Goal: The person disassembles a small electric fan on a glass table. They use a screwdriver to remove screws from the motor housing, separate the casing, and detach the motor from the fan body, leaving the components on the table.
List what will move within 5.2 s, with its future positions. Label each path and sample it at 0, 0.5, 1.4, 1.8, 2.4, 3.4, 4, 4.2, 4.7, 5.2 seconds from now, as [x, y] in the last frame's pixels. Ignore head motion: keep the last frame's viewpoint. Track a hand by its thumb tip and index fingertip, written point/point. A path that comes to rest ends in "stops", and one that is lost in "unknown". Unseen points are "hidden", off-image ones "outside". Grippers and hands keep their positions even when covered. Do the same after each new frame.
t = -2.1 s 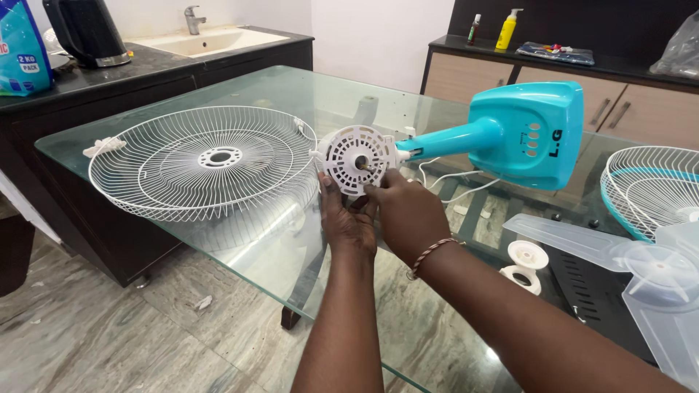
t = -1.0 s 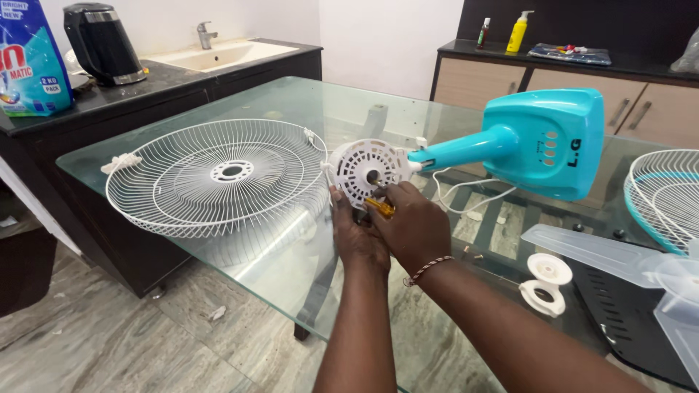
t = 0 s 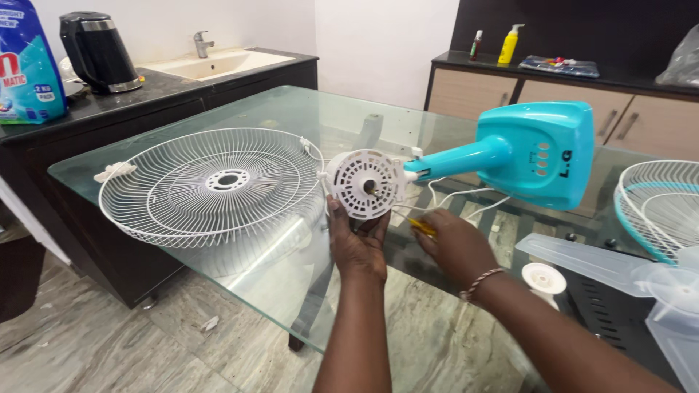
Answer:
turquoise fan body with white motor housing: [478, 156] [477, 156] [482, 153] [484, 156] [484, 155] [485, 153] [482, 150] [479, 153] [469, 148] [465, 152]
round white perforated motor cover: [366, 184] [363, 187] [389, 206] [395, 210] [408, 202] [402, 189] [402, 190] [399, 189] [383, 186] [373, 194]
yellow-handled screwdriver: [418, 225] [453, 235] [447, 199] [454, 207] [462, 207] [463, 204] [460, 203] [453, 200] [436, 199] [421, 208]
left hand: [333, 201]/[332, 195] [324, 201]/[345, 193] [363, 211]/[349, 198] [363, 222]/[356, 207] [381, 221]/[369, 207] [376, 219]/[369, 207] [387, 216]/[370, 211] [383, 214]/[368, 211] [383, 211]/[354, 213] [365, 212]/[343, 212]
right hand: [417, 234]/[420, 224] [446, 240]/[452, 233] [417, 200]/[418, 191] [427, 205]/[426, 196] [436, 197]/[431, 187] [435, 195]/[431, 178] [429, 196]/[433, 179] [423, 199]/[430, 176] [405, 201]/[414, 170] [393, 211]/[402, 182]

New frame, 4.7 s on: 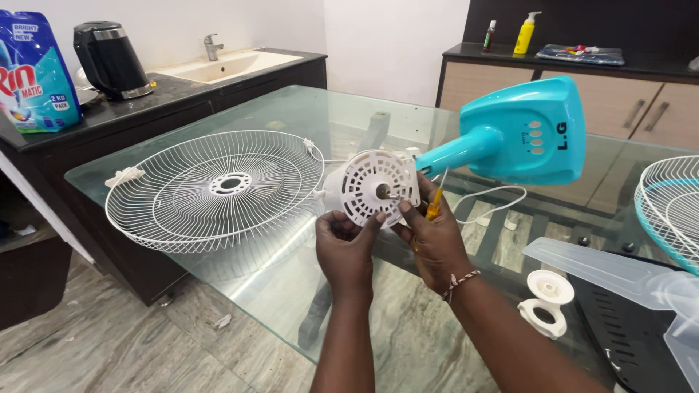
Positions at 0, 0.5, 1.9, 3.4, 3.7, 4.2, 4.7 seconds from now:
turquoise fan body with white motor housing: [467, 150] [464, 154] [452, 148] [454, 150] stops
round white perforated motor cover: [379, 190] [370, 198] [386, 208] [390, 202] [392, 205] stops
yellow-handled screwdriver: [435, 203] [419, 212] [437, 207] [405, 222] [405, 227] stops
left hand: [380, 216]/[350, 218] [362, 217]/[341, 217] [336, 210]/[348, 208] [344, 204]/[351, 208] stops
right hand: [402, 206]/[411, 173] [390, 216]/[401, 185] [411, 203]/[408, 190] [384, 219]/[405, 205] [387, 224]/[408, 210] stops

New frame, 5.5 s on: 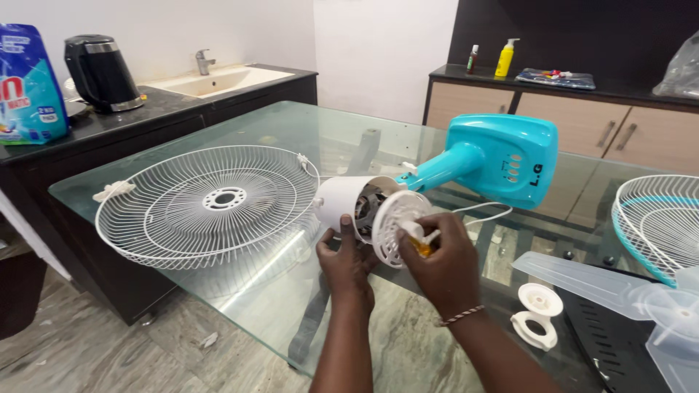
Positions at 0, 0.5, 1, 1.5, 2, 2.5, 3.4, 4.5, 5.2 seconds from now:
round white perforated motor cover: [401, 228] [408, 237] [494, 232] [487, 242] [481, 249] [491, 246] stops
yellow-handled screwdriver: [419, 246] [436, 239] [509, 224] [495, 229] [487, 233] [453, 256] hidden [487, 282] [487, 282]
left hand: [344, 217]/[335, 227] [346, 218]/[338, 228] [363, 219]/[338, 227] [362, 222]/[341, 227] [370, 226]/[342, 227] [373, 225]/[344, 226] [383, 229]/[353, 227] [338, 220]/[329, 209] [344, 210]/[338, 217]
right hand: [400, 235]/[419, 224] [411, 226]/[427, 225] [483, 227]/[502, 218] [482, 244]/[488, 225] [472, 242]/[480, 228] [453, 266]/[453, 250] [424, 242]/[427, 220] [417, 220]/[414, 218] [419, 217]/[415, 217]

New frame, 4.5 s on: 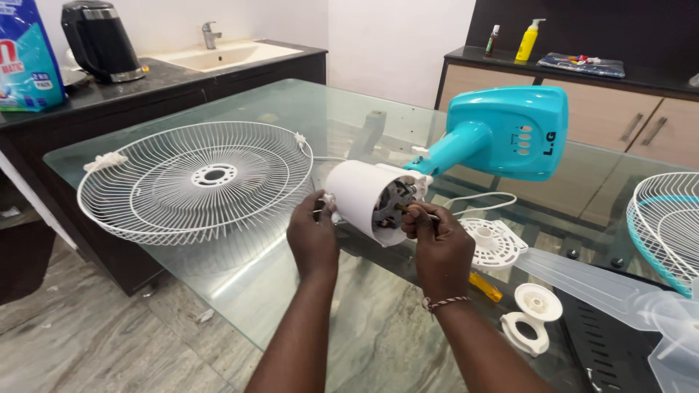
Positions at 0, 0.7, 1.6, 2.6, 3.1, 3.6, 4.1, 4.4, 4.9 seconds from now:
turquoise fan body with white motor housing: [454, 146] [460, 144] [454, 142] [450, 141] [449, 140] [448, 139] [446, 138] [445, 141] [438, 138]
left hand: [330, 204]/[322, 192] [338, 193]/[332, 200] [326, 184]/[328, 211] [337, 194]/[326, 196] [328, 190]/[318, 204] [325, 182]/[326, 204] [340, 199]/[331, 196] [341, 201]/[331, 197] [337, 196]/[329, 205]
right hand: [414, 207]/[411, 205] [416, 205]/[413, 204] [418, 203]/[413, 203] [415, 202]/[412, 205] [416, 203]/[412, 205] [414, 203]/[413, 209] [420, 211]/[422, 222] [444, 212]/[446, 206] [355, 207]/[362, 171]

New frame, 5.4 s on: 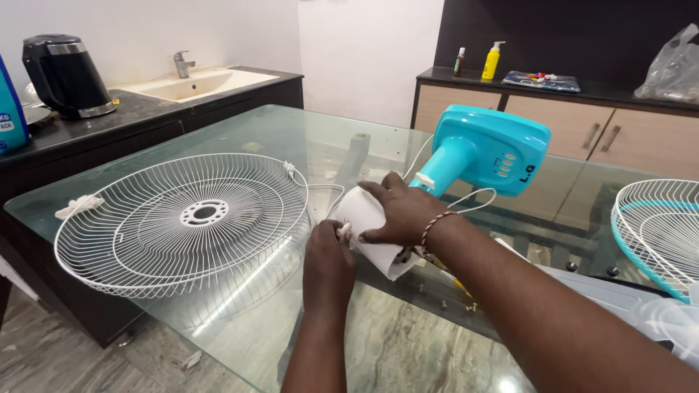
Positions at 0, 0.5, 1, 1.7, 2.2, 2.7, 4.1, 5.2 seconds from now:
left hand: [345, 233]/[339, 228] [344, 228]/[342, 237] [329, 226]/[337, 250] [338, 225]/[336, 240] [341, 236]/[342, 256] [339, 249]/[334, 260] [338, 237]/[341, 253] [344, 255]/[338, 238]
right hand: [365, 242]/[366, 188] [362, 243]/[359, 190] [361, 238]/[362, 193] [387, 244]/[428, 202] [386, 237]/[432, 210] [398, 238]/[429, 204] [396, 243]/[429, 208] [394, 242]/[425, 208]

